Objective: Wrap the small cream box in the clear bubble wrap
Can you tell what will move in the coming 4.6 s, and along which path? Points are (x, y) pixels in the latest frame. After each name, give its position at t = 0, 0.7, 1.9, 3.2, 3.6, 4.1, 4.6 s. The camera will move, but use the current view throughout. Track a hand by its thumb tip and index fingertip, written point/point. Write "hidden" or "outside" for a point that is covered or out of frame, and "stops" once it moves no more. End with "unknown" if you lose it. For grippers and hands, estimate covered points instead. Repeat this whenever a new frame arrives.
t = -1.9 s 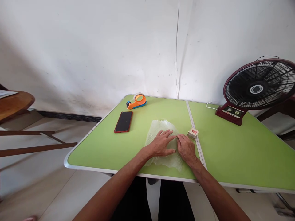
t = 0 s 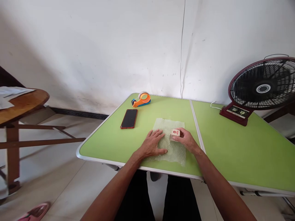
small cream box with red logo: (175, 135) (169, 138) (171, 139) stops
right hand: (173, 137)/(173, 131) (171, 143)/(171, 135) (178, 131)/(174, 126) (175, 135)/(177, 138) (175, 137)/(177, 139) (176, 138)/(172, 137) (172, 140)/(170, 139)

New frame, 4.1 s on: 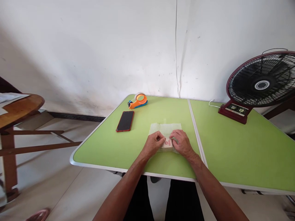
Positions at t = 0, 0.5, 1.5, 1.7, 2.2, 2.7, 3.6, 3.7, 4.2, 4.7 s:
clear bubble wrap sheet: (166, 137) (166, 136) (164, 138) (164, 138) (164, 139) (165, 136) (171, 137) stops
left hand: (163, 139)/(163, 141) (163, 139)/(163, 141) (149, 145)/(144, 143) (152, 146)/(147, 149) (157, 146)/(151, 148) (160, 141)/(156, 141) (164, 145)/(168, 146) (163, 145)/(168, 140) stops
right hand: (174, 139)/(170, 139) (169, 141)/(167, 141) (164, 144)/(164, 142) (163, 144)/(162, 139) (164, 144)/(163, 143) (163, 144)/(162, 143) (178, 143)/(177, 133) (182, 142)/(183, 133) (181, 141)/(188, 133) (176, 140)/(179, 138)

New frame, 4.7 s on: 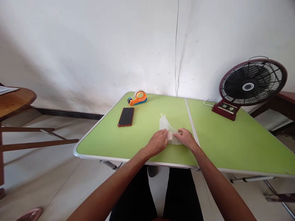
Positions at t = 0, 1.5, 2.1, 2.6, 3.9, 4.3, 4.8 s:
clear bubble wrap sheet: (169, 132) (166, 131) (166, 131) (166, 131) (167, 134) (166, 140) (166, 137)
left hand: (165, 140)/(169, 133) (165, 139)/(169, 133) (169, 136)/(166, 140) (167, 137)/(167, 137) (166, 137)/(164, 130) (162, 141)/(165, 136) (165, 138)/(166, 134)
right hand: (174, 134)/(177, 133) (169, 137)/(168, 131) (174, 137)/(167, 127) (171, 130)/(168, 131) (167, 129)/(165, 131) (169, 145)/(164, 135) (171, 137)/(164, 133)

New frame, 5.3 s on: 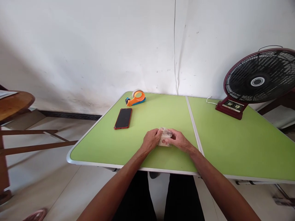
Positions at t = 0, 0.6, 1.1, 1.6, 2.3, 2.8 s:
small cream box with red logo: (165, 140) (166, 138) (166, 137) (167, 136) (166, 133) (165, 133)
left hand: (162, 130)/(160, 138) (165, 137)/(165, 128) (166, 137)/(166, 128) (166, 134)/(166, 131) (161, 135)/(164, 129) (162, 135)/(162, 125)
right hand: (165, 140)/(163, 133) (167, 131)/(165, 130) (166, 126)/(165, 128) (167, 127)/(165, 129) (167, 132)/(163, 132) (167, 139)/(165, 124)

